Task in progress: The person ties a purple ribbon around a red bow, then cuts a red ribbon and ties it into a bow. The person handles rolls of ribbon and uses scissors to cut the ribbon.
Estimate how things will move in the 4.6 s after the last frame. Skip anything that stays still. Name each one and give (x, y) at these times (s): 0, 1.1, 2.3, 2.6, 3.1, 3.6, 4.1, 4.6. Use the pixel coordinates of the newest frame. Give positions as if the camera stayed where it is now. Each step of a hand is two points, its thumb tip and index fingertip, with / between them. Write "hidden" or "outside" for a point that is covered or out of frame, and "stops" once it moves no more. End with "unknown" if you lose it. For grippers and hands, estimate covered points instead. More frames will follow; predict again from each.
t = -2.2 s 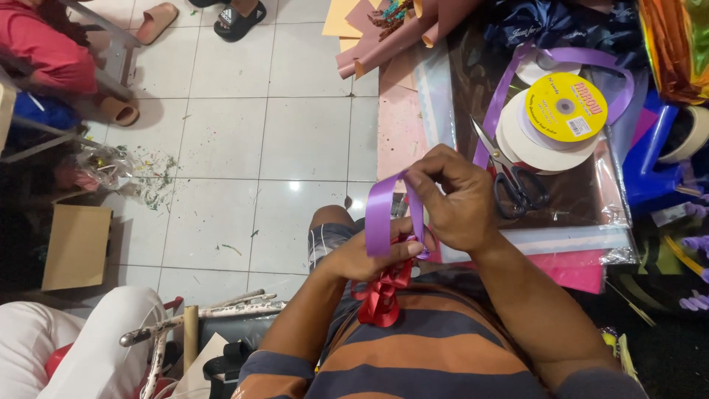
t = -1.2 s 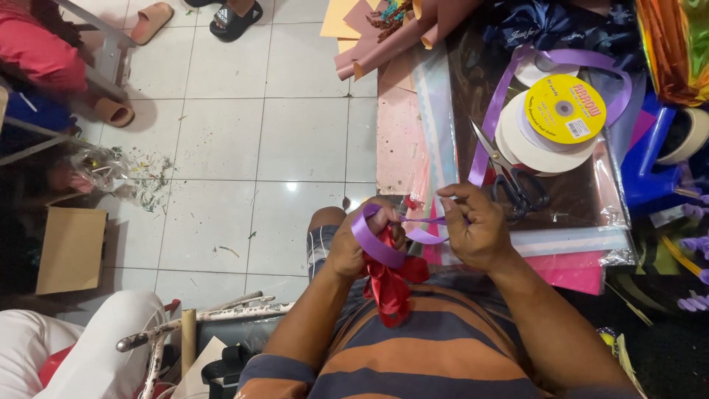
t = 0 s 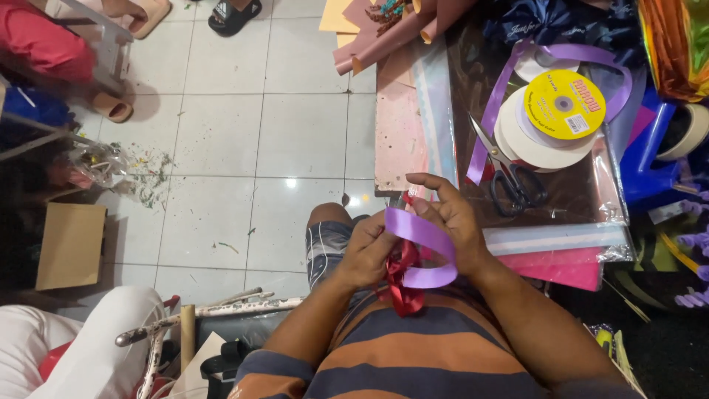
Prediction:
red satin bow: (403, 279) (396, 268) (497, 203) (458, 221) (436, 202) (416, 221) (402, 246) (397, 290)
short purple ribbon strip: (423, 238) (415, 200) (435, 220) (389, 186) (479, 210) (434, 217) (461, 241) (431, 239)
left hand: (397, 223)/(410, 233) (385, 215)/(402, 226) (427, 233)/(427, 266) (363, 182)/(374, 200) (407, 211)/(409, 185) (409, 219)/(423, 224) (384, 234)/(403, 219) (399, 266)/(402, 268)
right hand: (424, 202)/(411, 181) (409, 185)/(415, 191) (512, 125)/(503, 132) (470, 189)/(462, 194) (449, 211)/(445, 219) (445, 215)/(439, 209) (474, 234)/(462, 209) (434, 237)/(423, 236)

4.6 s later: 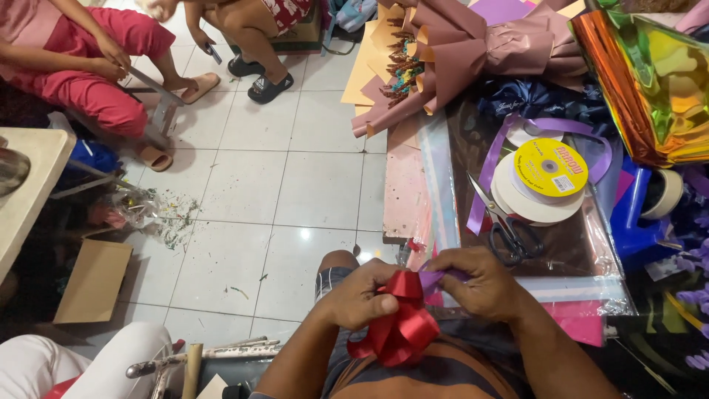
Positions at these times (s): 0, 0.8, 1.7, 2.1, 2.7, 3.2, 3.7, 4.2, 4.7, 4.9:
red satin bow: (399, 324) (448, 260) (423, 298) (423, 261) (417, 346) (365, 166) (409, 192) (431, 222) (419, 228) (405, 229)
short purple ribbon strip: (432, 279) (467, 245) (443, 315) (440, 281) (455, 285) (424, 225) (385, 264) hidden hidden hidden
left hand: (400, 298)/(404, 305) (473, 280)/(440, 219) (422, 312)/(448, 258) (429, 279)/(433, 270) (446, 313)/(421, 315) (367, 191)/(375, 180) (413, 228)/(418, 202) (406, 246)/(400, 221) (382, 211)/(390, 205) (376, 209)/(383, 195)
right hand: (435, 278)/(425, 276) (480, 238)/(482, 261) (444, 269)/(449, 282) (427, 278)/(435, 287) (454, 239)/(495, 256) (447, 247)/(456, 250) (424, 252)/(414, 216) (434, 240)/(435, 226) (433, 262)/(450, 241) (494, 268)/(487, 246)

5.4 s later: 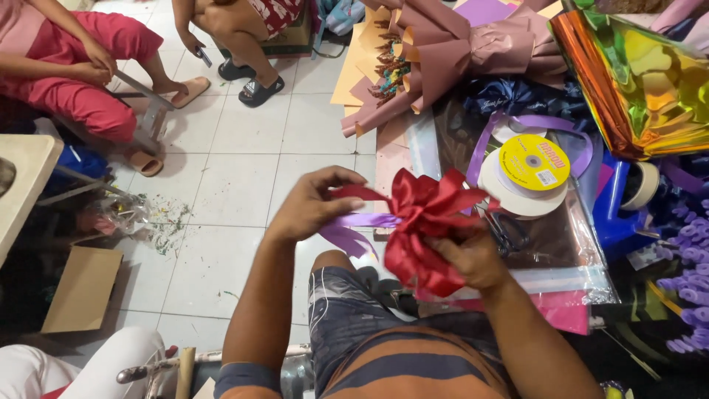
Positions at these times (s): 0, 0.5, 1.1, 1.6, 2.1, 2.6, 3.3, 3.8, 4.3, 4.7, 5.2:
red satin bow: (432, 227) (429, 229) (406, 228) (394, 200) (385, 227) (392, 228) outside outside outside stops
short purple ribbon strip: (354, 228) (382, 230) (371, 258) (340, 238) (350, 209) (380, 201) (689, 95) hidden hidden hidden hidden
shiny gold-green foil sheets: (637, 80) (637, 80) (637, 80) (637, 80) (637, 80) (637, 80) (637, 80) (637, 80) (663, 23) (668, 41) (644, 91)
left hand: (364, 208)/(364, 185) (400, 246)/(408, 215) (389, 228)/(387, 231) (349, 196)/(357, 199) (358, 201)/(366, 211) (380, 198)/(382, 210) (343, 266)/(336, 261) (347, 278)/(340, 269) stops
right hand: (420, 241)/(420, 226) (422, 247)/(419, 237) (435, 250)/(424, 242) (485, 240)/(481, 212) (467, 236)/(461, 205) (411, 276)/(407, 196) outside outside (701, 100)/(704, 87) (693, 106)/(690, 107) (486, 229)/(503, 218)

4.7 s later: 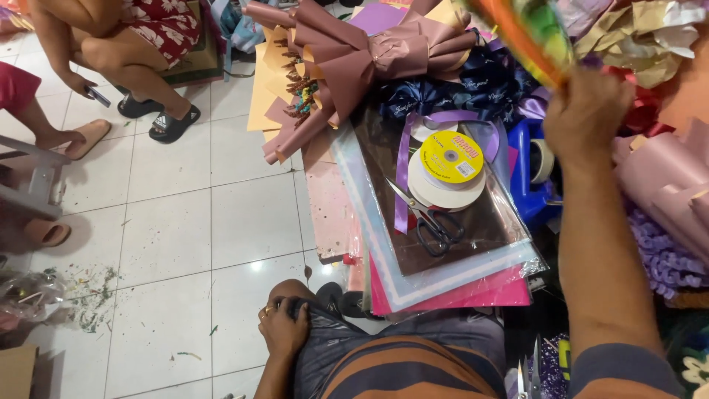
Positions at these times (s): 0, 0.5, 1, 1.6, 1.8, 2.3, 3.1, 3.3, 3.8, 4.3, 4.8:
black-handled scissors: (428, 218) (428, 218) (428, 218) (428, 218) (428, 218) (428, 218) (386, 221) (375, 202) stops
purple ribbon roll with yellow label: (451, 156) (451, 156) (451, 156) (451, 156) (451, 156) (451, 155) (462, 161) (460, 162) (462, 159) (448, 172) (453, 157)
white spool of red ribbon: (443, 184) (443, 184) (443, 184) (443, 184) (443, 184) (435, 181) (436, 183) (432, 182) (432, 178) (412, 190) (429, 188)
long red ribbon: hidden hidden hidden hidden hidden hidden (416, 220) (416, 220) (426, 237) (413, 270) (402, 295)
shiny gold-green foil sheets: (530, 35) (517, 77) stops
left hand: (304, 304)/(297, 299) (303, 304)/(297, 299) (302, 303)/(295, 298) (301, 302)/(293, 297) (301, 301)/(292, 296) (305, 291)/(303, 287) (414, 267)/(393, 252) (399, 243)/(377, 234) (417, 254)/(415, 253) (401, 303)/(397, 305) (381, 332)/(379, 330)
right hand: (563, 87)/(561, 88) (423, 228)/(436, 213) (438, 210)/(451, 185) (496, 195)/(504, 179) (442, 203)/(479, 153) (445, 189)/(449, 157) (476, 191)/(469, 171) (453, 201)/(461, 176) (415, 203)/(442, 162) (393, 207)/(430, 161) (429, 184)/(468, 119)

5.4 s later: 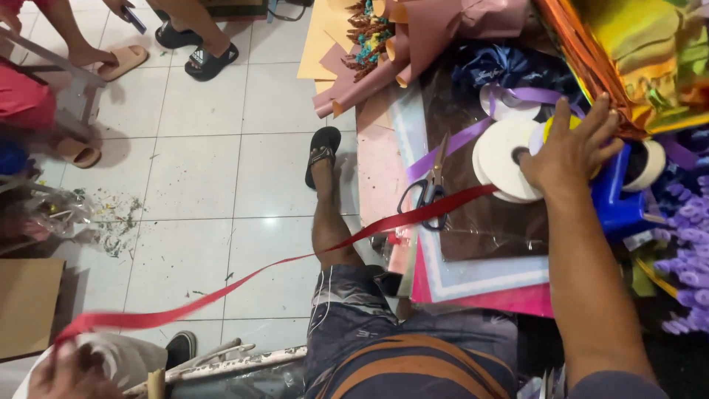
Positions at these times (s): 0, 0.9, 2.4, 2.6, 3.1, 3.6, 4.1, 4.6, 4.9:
black-handled scissors: (430, 188) (430, 188) (435, 206) (447, 205) (531, 243) (420, 295) (417, 302) (411, 301) (410, 298)
purple ribbon roll with yellow label: (557, 135) (564, 177) stops
white spool of red ribbon: (514, 158) (512, 185) stops
long red ribbon: (282, 262) (409, 254) (393, 262) (396, 262) (417, 260) (429, 257) (426, 256) stops
left hand: (106, 353)/(100, 351) (390, 256)/(387, 250) (369, 267)/(364, 253) (366, 261)/(362, 249) (372, 249)/(364, 224) (391, 264)/(384, 224) (378, 262)/(371, 220) (377, 273)/(370, 223) (377, 276)/(372, 224)
right hand: (522, 154)/(562, 105) (388, 275)/(383, 284) (421, 234)/(440, 217) (440, 232)/(456, 204) (484, 284)/(486, 254) (405, 337)/(419, 307) (402, 328)/(431, 321) (397, 327)/(426, 318) (397, 328)/(428, 319)

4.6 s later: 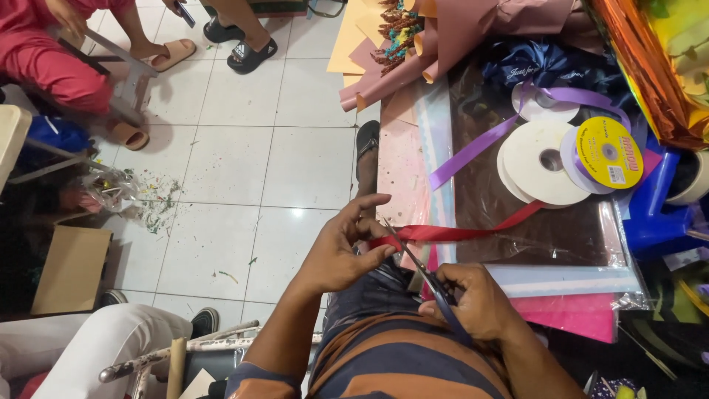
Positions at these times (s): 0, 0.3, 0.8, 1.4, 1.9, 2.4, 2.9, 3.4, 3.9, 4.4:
black-handled scissors: (430, 283) (429, 281) (442, 269) (415, 280) (411, 281) (427, 244) (415, 199) (443, 160) (418, 160) (418, 160)
long red ribbon: (441, 233) (442, 234) (438, 236) (436, 234) (437, 233) (413, 235) (380, 230) (417, 231) (436, 232) (451, 267)
left hand: (394, 251)/(389, 200) (394, 255)/(390, 201) (370, 249)/(363, 197) (372, 253)/(366, 197) (372, 251)/(366, 197) (364, 253)/(355, 196) (338, 218)/(322, 190) (375, 245)/(373, 216) (419, 248)/(414, 241) (387, 327)/(361, 317)
right hand: (415, 309)/(446, 302) (414, 309)/(447, 302) (430, 298)/(444, 294) (408, 303)/(429, 299) (402, 304)/(433, 298) (418, 265)/(431, 259) (419, 221)/(425, 214) (427, 177)/(455, 157) (518, 171)/(539, 158) (518, 167)/(537, 162)

